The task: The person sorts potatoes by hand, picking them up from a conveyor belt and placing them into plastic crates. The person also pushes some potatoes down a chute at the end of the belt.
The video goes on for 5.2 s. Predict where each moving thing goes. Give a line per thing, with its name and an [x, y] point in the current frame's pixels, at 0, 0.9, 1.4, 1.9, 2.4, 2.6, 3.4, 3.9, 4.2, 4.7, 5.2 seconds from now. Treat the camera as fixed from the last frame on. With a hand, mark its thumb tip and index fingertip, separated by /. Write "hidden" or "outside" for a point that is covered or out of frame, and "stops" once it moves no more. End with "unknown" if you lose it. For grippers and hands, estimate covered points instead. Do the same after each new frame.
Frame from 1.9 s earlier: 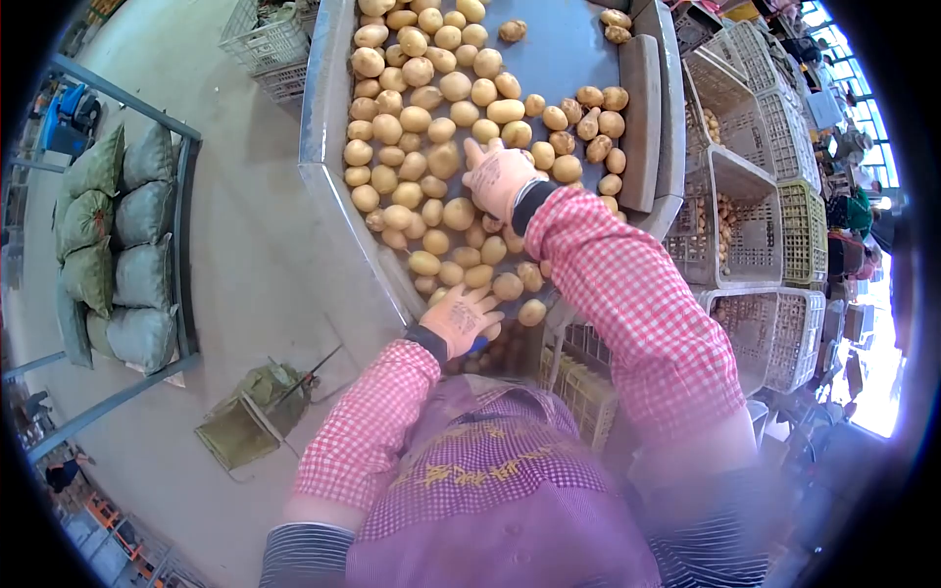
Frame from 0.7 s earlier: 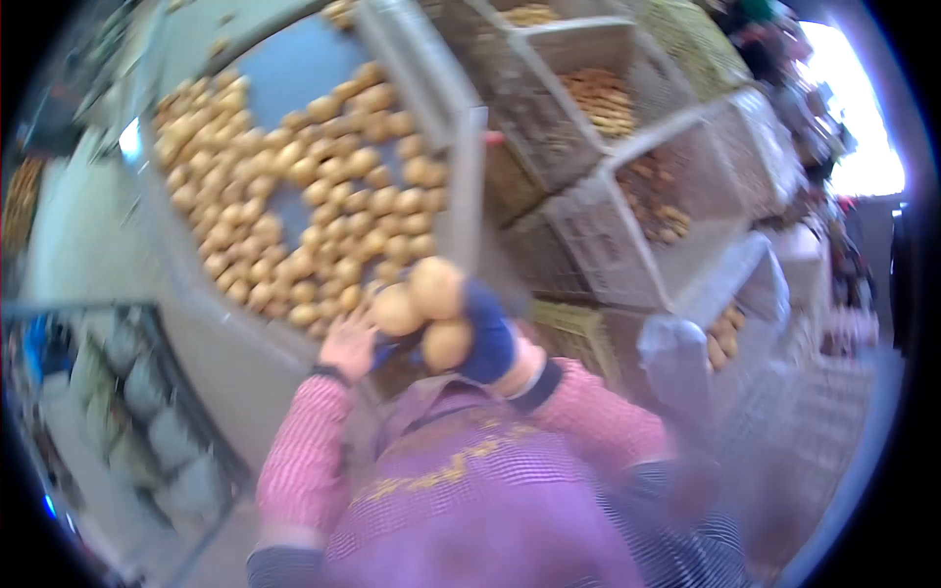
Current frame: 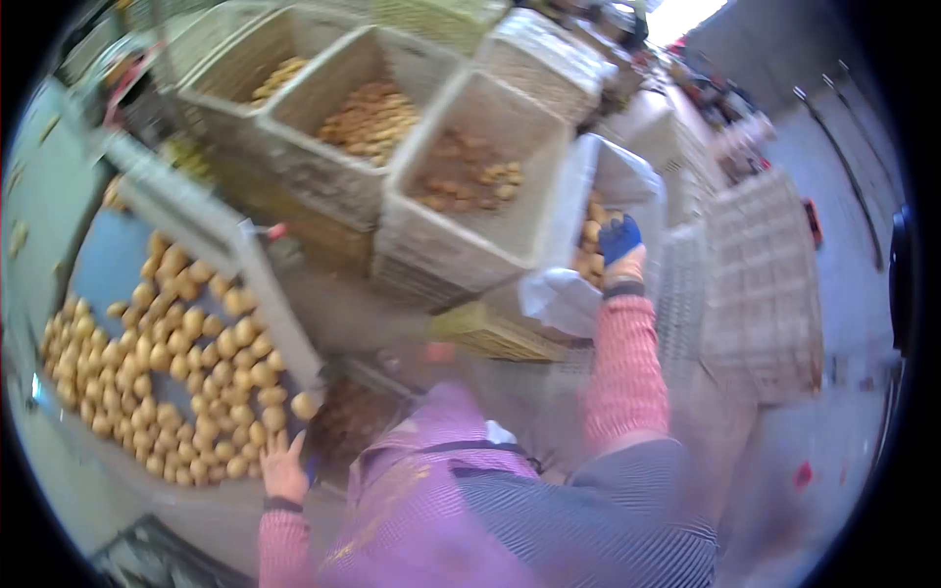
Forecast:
yellow potato: hidden [182, 414] [161, 347] [203, 216] hidden hidden hidden hidden hidden hidden hidden
two yellow potatoes: hidden hidden hidden [164, 366] [164, 366] [168, 361] [183, 388] [172, 255] hidden hidden hidden
handful of large potatoes: hidden hidden hidden hidden hidden [142, 294] [142, 294] [142, 294] [138, 285] [241, 402] [273, 445]
left hand: [313, 460]/[301, 432] [295, 457]/[296, 433] [294, 454]/[296, 433] [298, 455]/[296, 431] [297, 456]/[295, 431] [299, 456]/[296, 431] [294, 454]/[295, 432] [295, 456]/[296, 433] [295, 456]/[296, 433] [296, 452]/[297, 432] [301, 451]/[298, 427]
right hand: [626, 222]/[617, 214] [179, 420]/[179, 412] [158, 354]/[160, 352] [190, 254]/[184, 179] [167, 317]/[153, 314] [190, 376]/[174, 377] [180, 373]/[160, 354] [170, 263]/[160, 240] [148, 297]/[133, 275] [229, 407]/[212, 389] [274, 482]/[239, 426]

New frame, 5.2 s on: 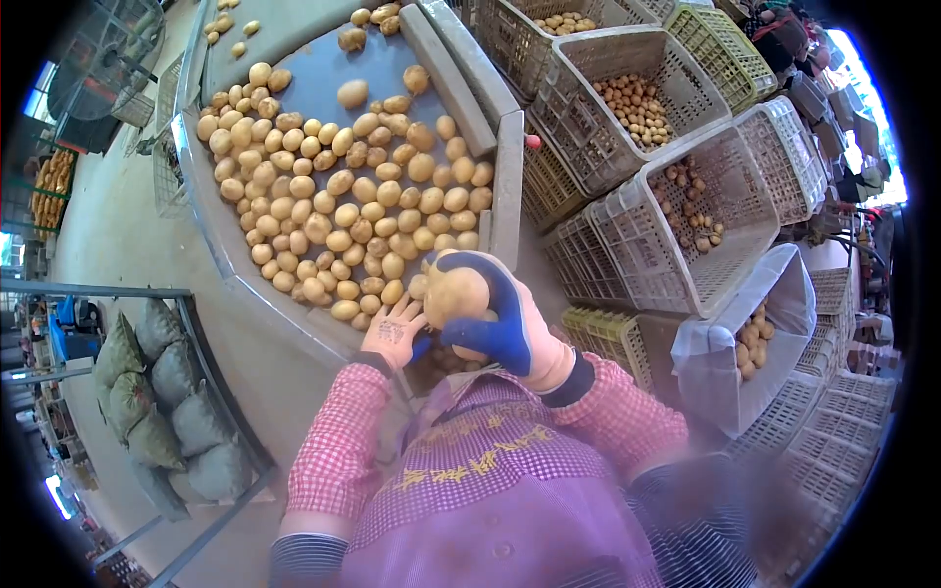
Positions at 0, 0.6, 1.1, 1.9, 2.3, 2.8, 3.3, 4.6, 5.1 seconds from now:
handful of large potatoes: [456, 301] [608, 266] hidden hidden hidden hidden hidden hidden hidden
large round potato: [353, 94] [353, 94] [353, 94] [353, 94] [353, 94] [353, 94] [353, 94] [438, 259] hidden
small potato: hidden hidden hidden hidden hidden [325, 275] [645, 185] hidden hidden
left hand: [416, 331]/[430, 310] [422, 339]/[430, 313] [421, 340]/[428, 312] [397, 316]/[384, 288] [405, 326]/[412, 295] [419, 330]/[417, 306] [416, 335]/[427, 311] stops
right hand: [440, 333]/[440, 262] [644, 255]/[618, 247] [762, 303]/[766, 290] [438, 307]/[416, 281] [443, 271]/[424, 247] [341, 281]/[335, 273] [642, 197]/[643, 175] [474, 238]/[423, 260] [775, 325]/[779, 324]

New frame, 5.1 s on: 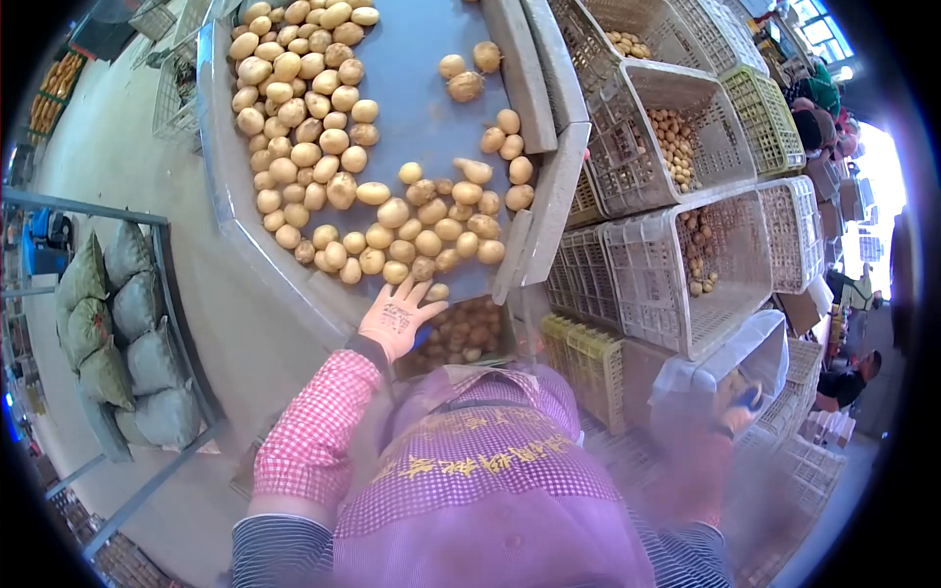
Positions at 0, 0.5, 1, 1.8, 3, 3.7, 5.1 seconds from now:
knobby brown potato: [466, 87] [466, 87] [466, 87] [461, 83] hidden [580, 309] hidden
bunch of yellow potatoes: [438, 235] [440, 226] [427, 229] [419, 241] [361, 235] [417, 245] [427, 264]
left hand: [424, 324]/[443, 301] [422, 320]/[441, 301] [420, 320]/[442, 302] [417, 313]/[440, 297] [413, 315]/[423, 301] [422, 320]/[444, 305] [403, 304]/[412, 272]
right hand: [752, 382]/[755, 382] [483, 235]/[466, 209] [456, 213]/[443, 195] [475, 74]/[470, 38] [348, 209]/[328, 191] [586, 295]/[582, 287] [478, 257]/[466, 226]

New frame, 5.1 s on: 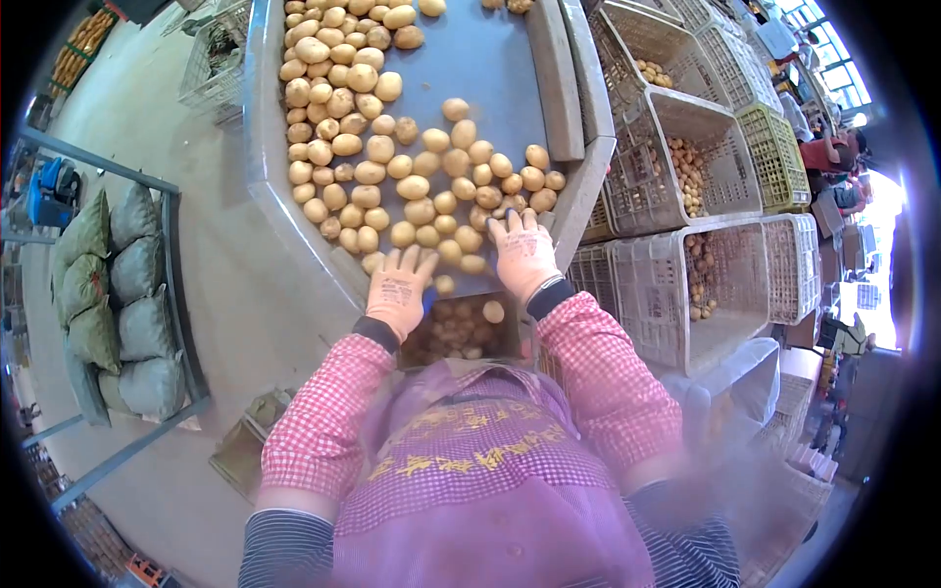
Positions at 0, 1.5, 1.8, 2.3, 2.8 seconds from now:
blemished potato: hidden [425, 153] [425, 153] [407, 151] [579, 235]
left hand: [422, 288]/[435, 258] [442, 316]/[454, 293] [431, 278]/[433, 252] [447, 307]/[465, 291] [441, 305]/[461, 293]
right hand: [500, 250]/[492, 220] [589, 191]/[588, 161] [496, 242]/[480, 210] [420, 193]/[406, 172] [570, 284]/[569, 240]

